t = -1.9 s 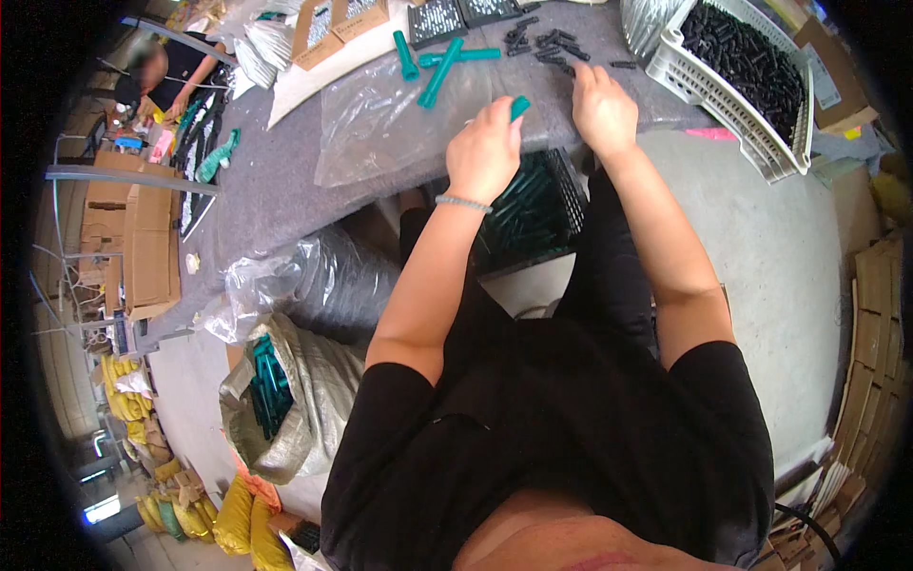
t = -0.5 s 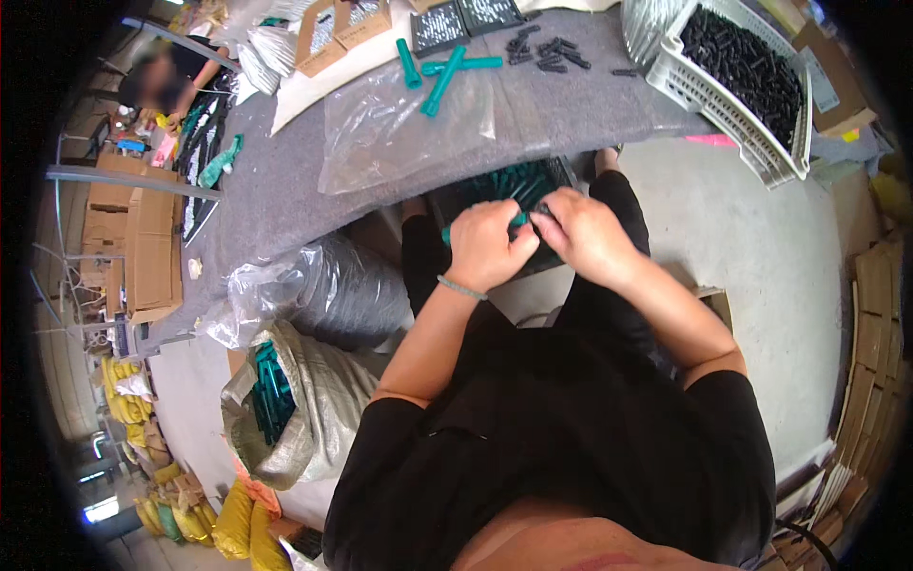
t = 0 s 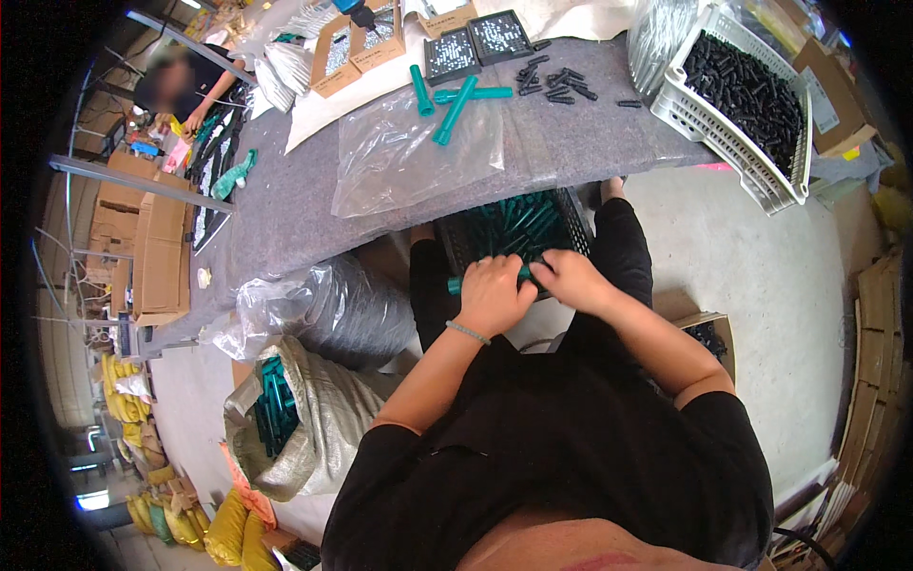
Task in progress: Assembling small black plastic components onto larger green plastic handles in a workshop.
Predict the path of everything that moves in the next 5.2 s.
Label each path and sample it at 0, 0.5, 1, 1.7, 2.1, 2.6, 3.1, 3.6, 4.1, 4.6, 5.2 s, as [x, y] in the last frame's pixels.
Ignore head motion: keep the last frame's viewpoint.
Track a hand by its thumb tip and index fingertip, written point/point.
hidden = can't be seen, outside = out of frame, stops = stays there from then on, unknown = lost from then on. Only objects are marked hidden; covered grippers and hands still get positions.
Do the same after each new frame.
green plastic handle: [455, 110] [461, 90] [522, 199] [496, 227] [494, 251] hidden hidden hidden hidden hidden hidden
green plastic handle: [475, 94] [475, 94] [475, 94] [475, 94] [475, 94] [475, 94] [474, 97] [502, 171] [510, 221] [499, 231] [481, 247]
small black plastic component: hidden [564, 220] [554, 184] [540, 226] [531, 244] hidden hidden hidden hidden hidden hidden
small black plastic component: hidden hidden hidden hidden hidden hidden [551, 83] [564, 116] [542, 207] [542, 226] hidden
left hand: [524, 286]/[514, 273] [473, 107]/[456, 89] [537, 206]/[534, 188] [532, 238]/[522, 231] [523, 254]/[515, 247] [518, 253]/[507, 233] [475, 102]/[477, 87] [511, 180]/[510, 165] [529, 224]/[526, 209] [528, 233]/[524, 222] [523, 243]/[511, 232]
right hand: [532, 269]/[547, 270] [565, 230]/[562, 210] [563, 192]/[552, 180] [559, 242]/[548, 219] [540, 256]/[542, 242] [539, 233]/[551, 226] [556, 100]/[555, 94] [565, 120]/[552, 114] [544, 206]/[536, 202] [553, 234]/[541, 216] [528, 238]/[542, 228]

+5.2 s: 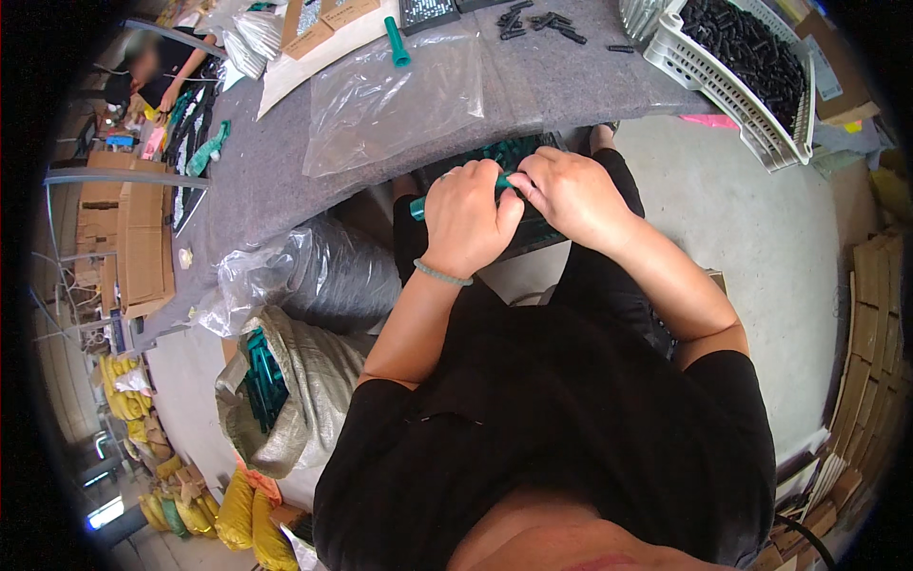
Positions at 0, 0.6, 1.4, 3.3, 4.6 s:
green plastic handle: [397, 41] [390, 35] [508, 157] hidden hidden
small black plastic component: hidden [582, 194] [537, 134] hidden hidden
left hand: [509, 192]/[495, 180] [424, 52]/[410, 44] [519, 173]/[516, 146] [521, 216]/[512, 180] [278, 344]/[268, 337]
right hand: [514, 185]/[529, 176] [582, 197]/[581, 193] [550, 136]/[531, 125] [699, 23]/[701, 13] [517, 36]/[520, 25]

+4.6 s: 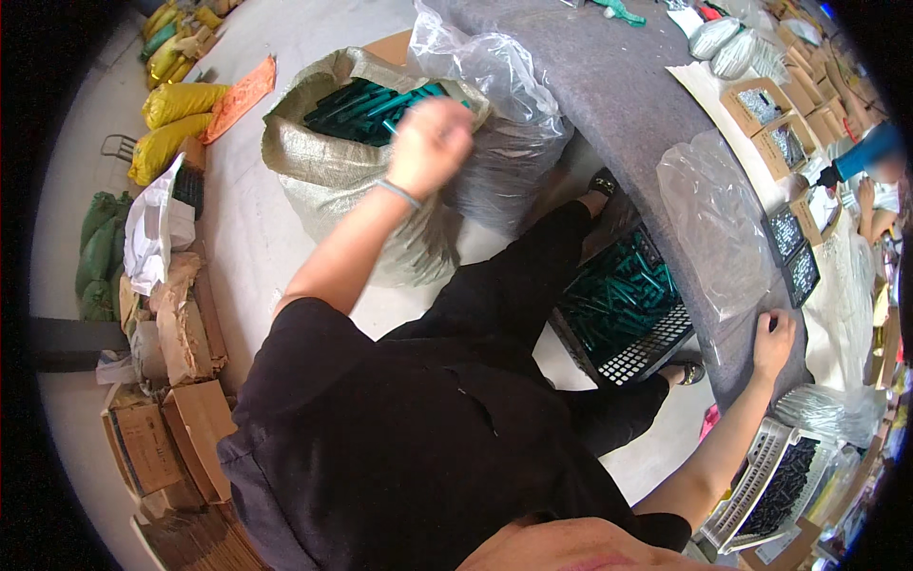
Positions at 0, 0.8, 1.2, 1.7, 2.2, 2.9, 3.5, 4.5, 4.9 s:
green plastic handle: hidden hidden hidden hidden [748, 281] [734, 310] [689, 354] [672, 354] hidden
green plastic handle: hidden hidden hidden hidden hidden [715, 301] [675, 339] [659, 353] [656, 327]
left hand: [459, 128]/[466, 115] [458, 96]/[438, 81] [360, 73]/[346, 75] [632, 142]/[649, 125] [737, 273]/[750, 268] [723, 321]/[735, 307] [684, 371]/[700, 356] [669, 368]/[661, 349] [663, 342]/[673, 329]
right hand: [768, 313]/[776, 312] [760, 336]/[768, 335] [760, 333]/[768, 334] [754, 324]/[765, 329] [790, 337]/[786, 342] [768, 353]/[759, 334] [704, 385]/[705, 371] [688, 364]/[674, 373] [684, 386]/[684, 376]

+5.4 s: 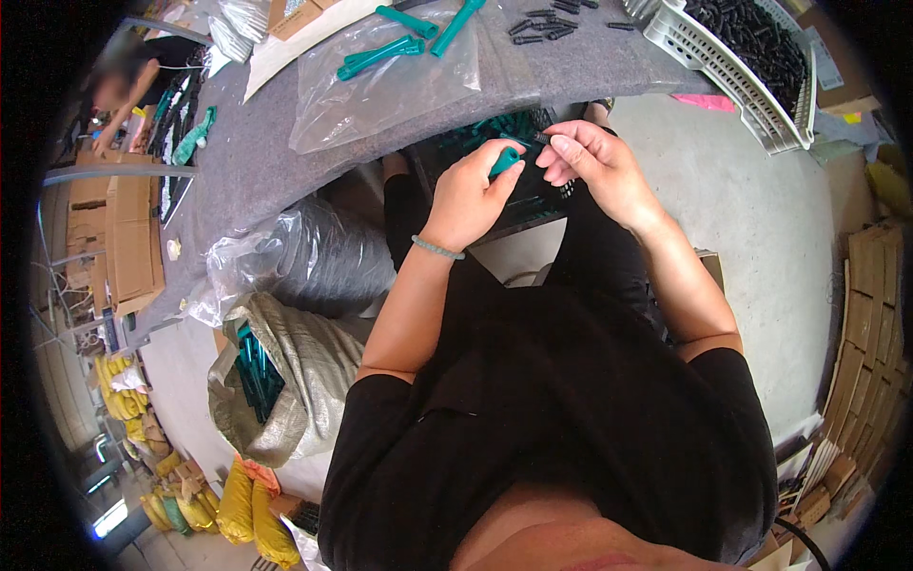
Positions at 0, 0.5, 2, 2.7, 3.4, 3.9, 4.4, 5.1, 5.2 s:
green plastic handle: [499, 164] [505, 168] [478, 185] hidden hidden hidden hidden hidden hidden
green plastic handle: [375, 60] [375, 60] [375, 60] [380, 51] [471, 125] [451, 145] [460, 161] hidden hidden
small black plastic component: hidden hidden hidden [556, 6] [513, 107] [519, 142] [509, 140] hidden hidden
left hand: [520, 171]/[516, 157] [524, 178]/[517, 162] [516, 187]/[502, 178] [404, 55]/[397, 38] [499, 131]/[491, 109] [505, 157]/[493, 144] [504, 158]/[485, 152] [470, 28]/[463, 16] [464, 24]/[457, 15]
right hand: [553, 144]/[539, 138] [546, 150]/[538, 144] [517, 158]/[545, 162] [576, 17]/outside [526, 111]/[508, 104] [527, 154]/[520, 132] [509, 151]/[520, 139] [574, 164]/[565, 155] [572, 162]/[562, 153]

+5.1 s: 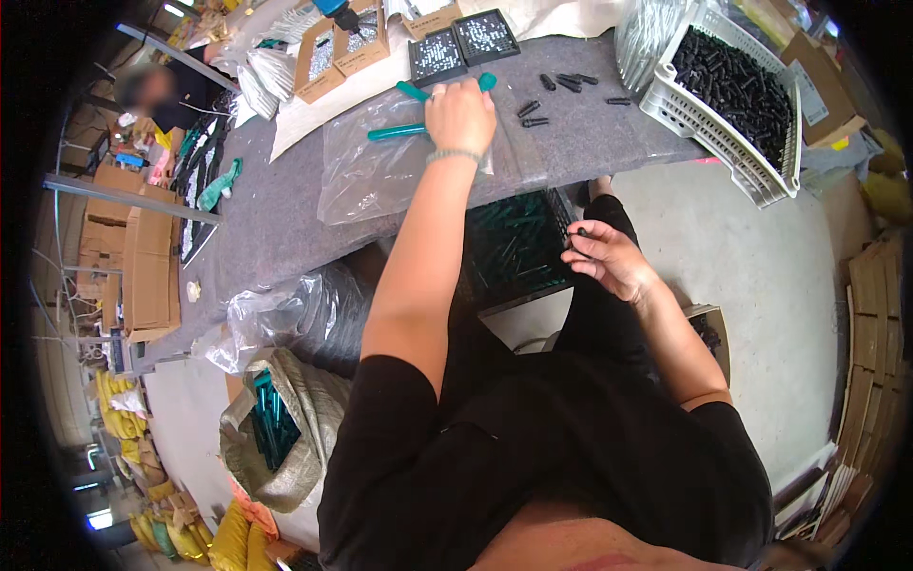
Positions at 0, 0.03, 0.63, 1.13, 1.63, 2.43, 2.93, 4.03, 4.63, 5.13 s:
green plastic handle: [474, 97] [471, 96] [500, 187] [516, 254] [518, 244] [514, 255] [487, 272] hidden hidden hidden
green plastic handle: [404, 130] [404, 130] [404, 130] [404, 130] [404, 130] [404, 130] [404, 130] [520, 204] [515, 235] [470, 243]
small black plastic component: [582, 234] [577, 232] [563, 187] [544, 215] [548, 231] [540, 243] hidden hidden hidden hidden
small black plastic component: hidden hidden [579, 218] hidden hidden hidden hidden [550, 179] [547, 223] [522, 237]
left hand: [485, 108]/[479, 96] [479, 103]/[472, 94] [494, 187]/[497, 173] [522, 255]/[519, 204] [531, 255]/[527, 238] [529, 262]/[518, 259] [526, 268]/[506, 267] [490, 222]/[494, 203] [529, 248]/[529, 217] [527, 251]/[509, 246]
right hand: [579, 239]/[571, 231] [577, 238]/[568, 229] [576, 187]/[552, 181] [556, 221]/[532, 206] [551, 238]/[540, 225] [546, 252]/[543, 238] [529, 256]/[545, 257] [551, 193]/[534, 176] [558, 230]/[547, 215] [540, 250]/[532, 229]

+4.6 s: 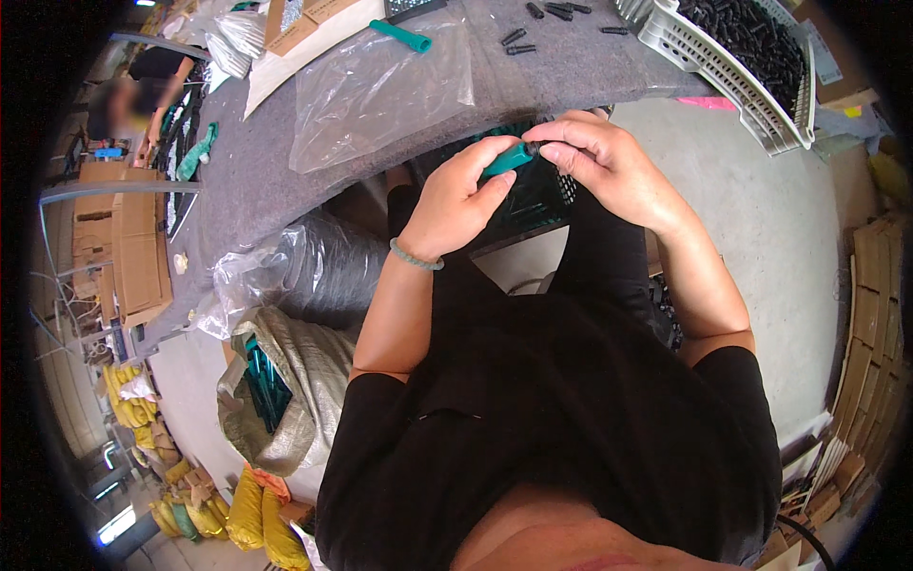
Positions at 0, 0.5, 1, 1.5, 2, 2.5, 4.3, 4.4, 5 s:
green plastic handle: [501, 163] [447, 173] [480, 209] hidden hidden hidden hidden hidden hidden
green plastic handle: [401, 36] [401, 36] [401, 36] [401, 36] [418, 37] [518, 123] [490, 205] hidden hidden
small black plastic component: [534, 147] [507, 164] hidden hidden hidden hidden hidden hidden hidden
small black plastic component: [514, 36] [514, 36] [514, 36] [521, 46] [523, 35] [540, 73] hidden hidden hidden
small black plastic component: [521, 49] [521, 49] [521, 49] [531, 56] [543, 64] [555, 74] hidden hidden hidden
left hand: [515, 176]/[515, 144] [514, 180]/[494, 176] [529, 198]/[515, 197] [476, 107]/[481, 90] [423, 51]/[418, 35] [494, 147]/[481, 127] [524, 201]/[502, 192] [511, 192]/[479, 156] [296, 384]/[283, 387]
right hand: [547, 155]/[534, 139] [528, 178]/[518, 155] [526, 181]/[546, 183] [538, 61]/[524, 47] [530, 41]/[534, 31] [531, 79]/[529, 74] [536, 176]/[540, 178] [552, 163]/[551, 157] [575, 144]/[570, 138]

